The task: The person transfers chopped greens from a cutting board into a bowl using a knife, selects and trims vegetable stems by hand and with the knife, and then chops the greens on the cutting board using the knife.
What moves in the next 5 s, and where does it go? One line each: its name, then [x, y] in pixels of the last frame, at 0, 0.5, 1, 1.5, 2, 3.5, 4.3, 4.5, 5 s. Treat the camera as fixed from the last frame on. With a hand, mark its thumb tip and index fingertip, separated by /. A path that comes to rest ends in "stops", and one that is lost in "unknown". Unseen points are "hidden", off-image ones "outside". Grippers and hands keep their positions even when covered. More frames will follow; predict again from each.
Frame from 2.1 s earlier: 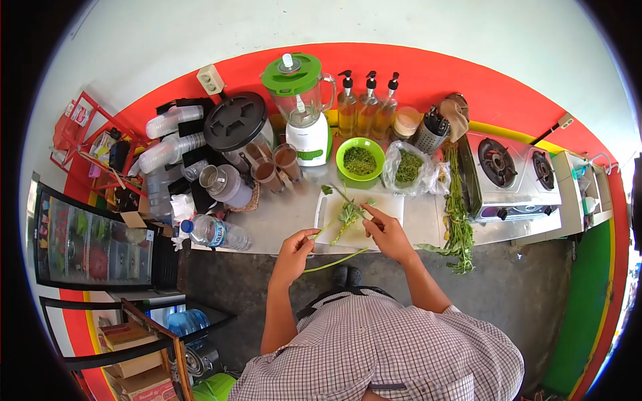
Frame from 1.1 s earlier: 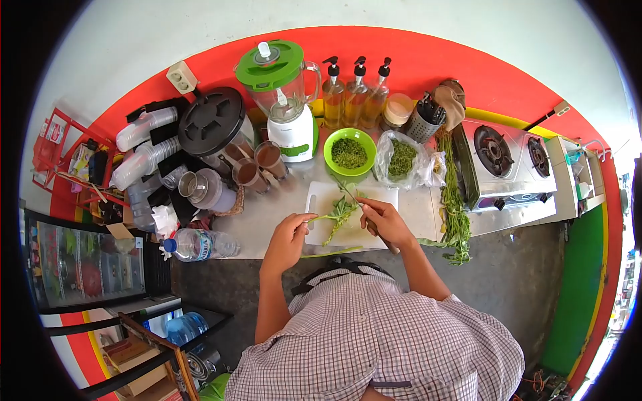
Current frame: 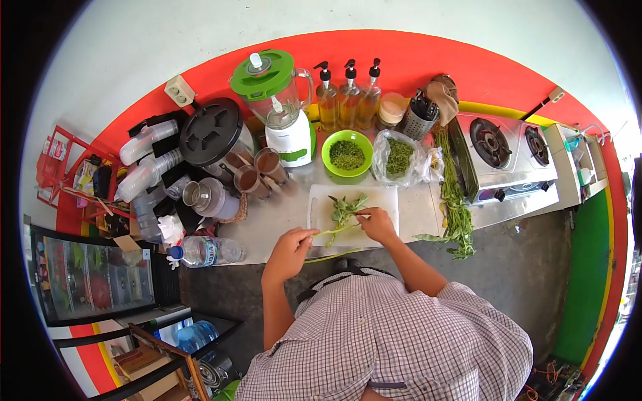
kitchen knife: [355, 211] [362, 231] [381, 227] [415, 230] [441, 235] [443, 235] [442, 247] [433, 240] [388, 230]
long green vegetable stem: [315, 235] [302, 220] [365, 187] [405, 176] [422, 164] [420, 205] stops
left hand: [312, 243]/[319, 237] [300, 229]/[304, 219] [363, 205]/[368, 189] [429, 206]/[426, 194] [430, 169]/[424, 160] [414, 215]/[417, 205] [408, 213]/[417, 194] [386, 216]/[390, 196] [332, 225]/[328, 212]
right hand: [360, 216]/[362, 212] [358, 234]/[358, 235] [369, 242]/[367, 228] [402, 238]/[400, 234] [425, 239]/[425, 237] [436, 229]/[433, 230] [432, 247]/[434, 244] [423, 246]/[434, 234] [386, 243]/[389, 226]

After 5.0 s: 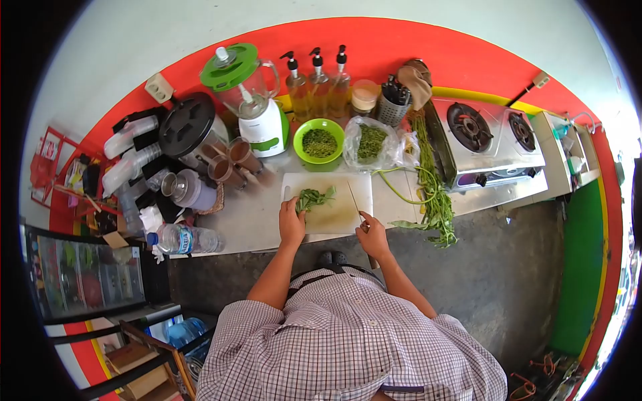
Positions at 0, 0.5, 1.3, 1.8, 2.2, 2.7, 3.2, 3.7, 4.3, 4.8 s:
kitchen knife: [360, 217] [322, 221] [347, 229] [324, 219] [326, 222] [319, 211] [347, 213] [357, 219] [357, 221] [350, 220]
leafy green sprigs: [313, 198] [296, 204] [293, 202] [288, 202] stops
single green leaf: hidden [277, 211] [282, 203] [278, 215] [261, 220] [257, 225] [272, 227] [326, 203] [334, 195] [335, 193]
left hand: [304, 213]/[299, 199] [278, 216]/[272, 210] [278, 207]/[277, 203] [274, 220]/[270, 214] [260, 228]/[259, 223] [254, 232]/[256, 229] [274, 236]/[273, 230] [322, 211]/[321, 204] [336, 207]/[333, 201] [334, 205]/[333, 199]
right hand: [359, 229]/[361, 212] [321, 228]/[320, 213] [352, 236]/[356, 245] [330, 224]/[340, 227] [332, 229]/[345, 230] [325, 215]/[336, 218] [347, 229]/[349, 223] [362, 236]/[365, 223] [360, 239]/[365, 229] [351, 236]/[357, 227]

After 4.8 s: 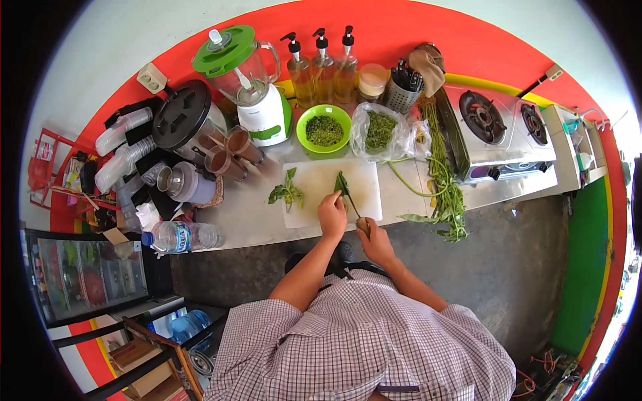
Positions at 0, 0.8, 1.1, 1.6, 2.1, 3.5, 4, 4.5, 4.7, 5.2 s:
kitchen knife: [357, 214] [355, 220] [356, 219] [354, 219] [350, 212] [336, 201] [364, 208] [366, 197] [365, 199] [369, 205]
single green leaf: [341, 184] [339, 188] [342, 187] [343, 189] [339, 187] [304, 227] [323, 214] [344, 200] [345, 204] [340, 207]
left hand: [341, 197]/[339, 191] [343, 204]/[342, 200] [342, 200]/[342, 198] [340, 200]/[338, 189] [339, 201]/[338, 198] [296, 225]/[298, 221] [329, 217]/[325, 204] [347, 208]/[351, 191] [347, 209]/[347, 190] [339, 217]/[335, 206]
right hand: [358, 231]/[365, 221] [358, 238]/[367, 230] [359, 238]/[368, 230] [357, 241]/[366, 233] [358, 235]/[362, 221] [351, 223]/[352, 208] [370, 230]/[377, 215] [374, 221]/[378, 199] [373, 223]/[379, 207] unknown

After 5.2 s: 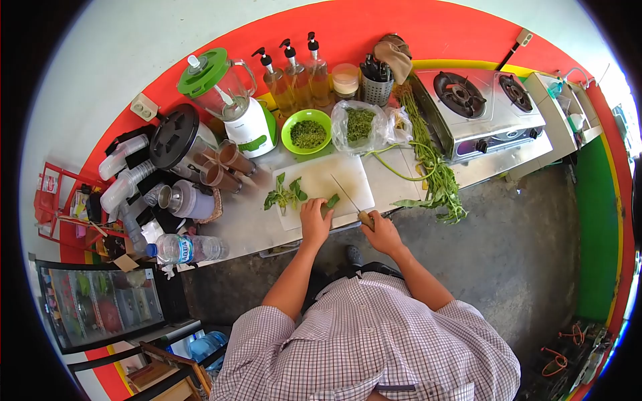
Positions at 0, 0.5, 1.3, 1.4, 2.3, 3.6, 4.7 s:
kitchen knife: [359, 195] [363, 200] [351, 190] [347, 194] [351, 211] stops
left hand: [332, 212]/[326, 201] [325, 209]/[326, 201] [328, 206]/[329, 202] [329, 204]/[329, 200] [332, 202]/[332, 198] stops

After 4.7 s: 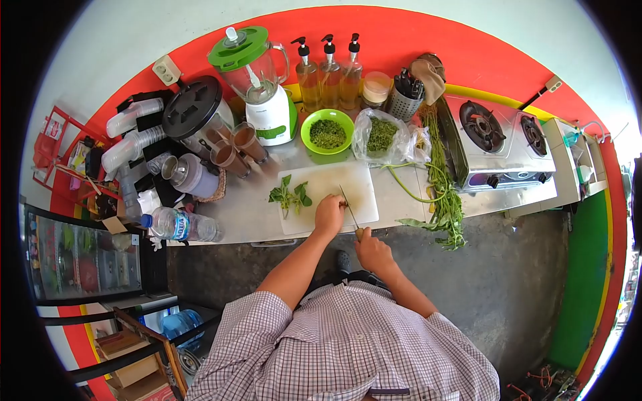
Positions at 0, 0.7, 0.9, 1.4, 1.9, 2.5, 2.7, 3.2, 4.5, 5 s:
kitchen knife: [353, 218] [349, 215] [350, 216] [349, 216] [348, 218] [346, 217] [344, 216] [342, 215] stops
left hand: [343, 204]/[344, 204] [342, 208]/[342, 207] [341, 208]/[342, 208] [339, 207]/[340, 205] [338, 208]/[339, 205] [337, 208]/[338, 207] [337, 210]/[337, 208] [337, 212]/[337, 210] [324, 223]/[329, 216] [325, 224]/[330, 213]

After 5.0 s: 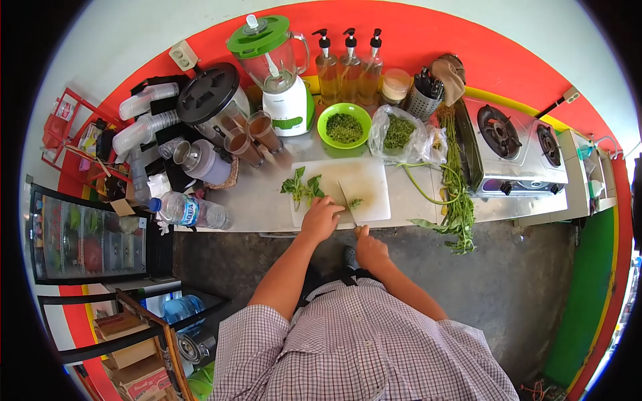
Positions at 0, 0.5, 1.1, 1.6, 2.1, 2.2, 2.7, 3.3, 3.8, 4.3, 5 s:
right hand: [361, 249]/[369, 229] [363, 245]/[370, 221] [361, 244]/[368, 223] [358, 250]/[367, 233] [355, 245]/[363, 230] [351, 249]/[360, 233] [347, 249]/[359, 232] stops

